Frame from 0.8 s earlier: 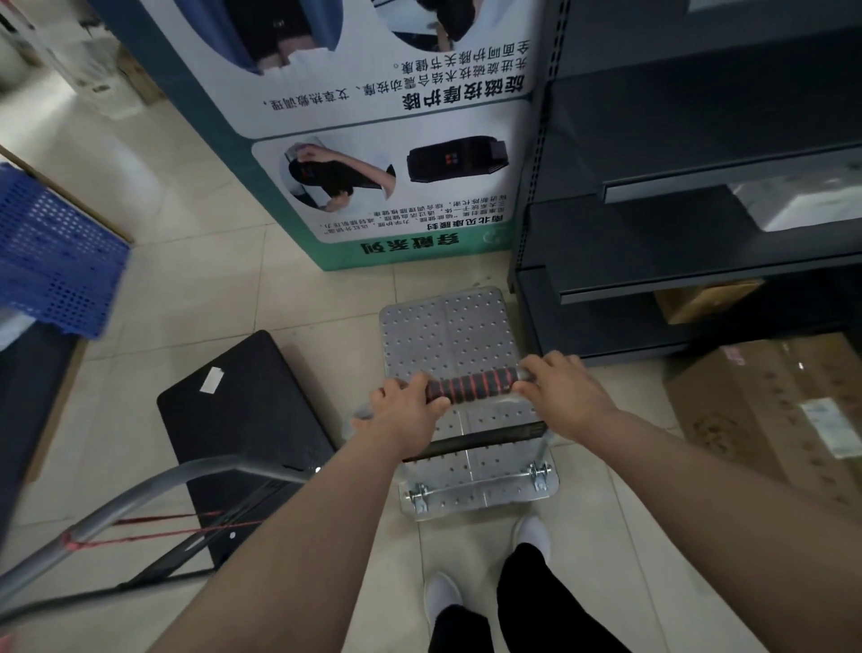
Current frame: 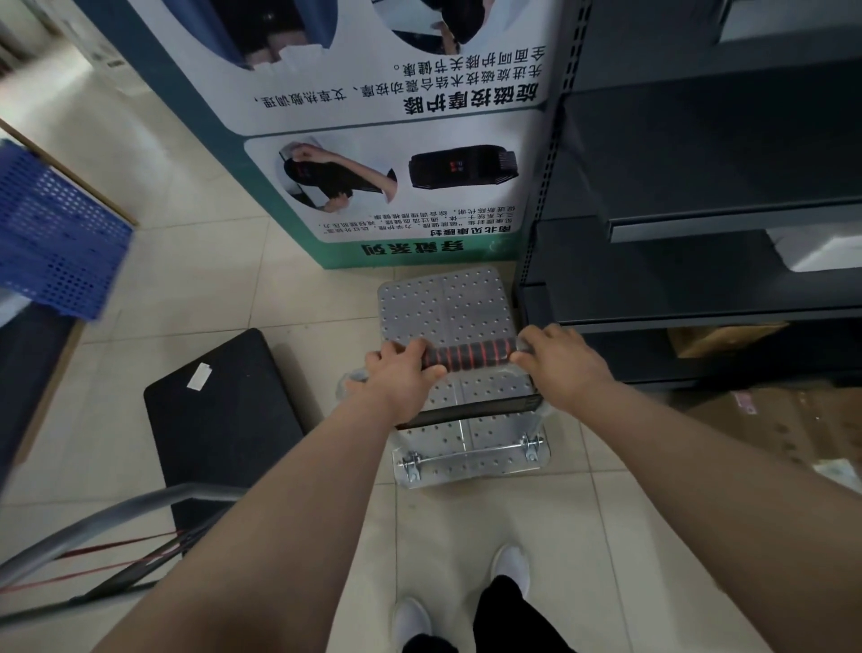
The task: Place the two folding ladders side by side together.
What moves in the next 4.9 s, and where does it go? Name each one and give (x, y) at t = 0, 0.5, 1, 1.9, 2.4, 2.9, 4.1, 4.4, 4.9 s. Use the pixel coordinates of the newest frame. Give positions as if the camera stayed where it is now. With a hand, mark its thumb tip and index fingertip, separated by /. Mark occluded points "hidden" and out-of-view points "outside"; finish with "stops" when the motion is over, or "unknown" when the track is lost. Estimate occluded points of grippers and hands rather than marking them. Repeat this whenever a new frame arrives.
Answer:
gray metal folding platform cart: (458, 377) (459, 362) (456, 359) (453, 345) stops
black folding platform cart: (226, 434) (226, 434) (226, 434) (211, 470) (205, 466) (235, 443) (293, 370) stops
left hand: (441, 361)/(428, 358) (427, 325)/(421, 323) (420, 316)/(415, 310) outside outside outside/(13, 552) (91, 391)/(100, 386) (109, 383)/(116, 378) (105, 385)/(114, 377)
right hand: (515, 349)/(523, 348) (500, 319)/(510, 320) (493, 314)/(499, 306) (83, 532)/(104, 488) (21, 562)/(53, 531) (96, 502)/(119, 481) (177, 389)/(196, 375) (191, 378)/(208, 366) (182, 380)/(196, 360)

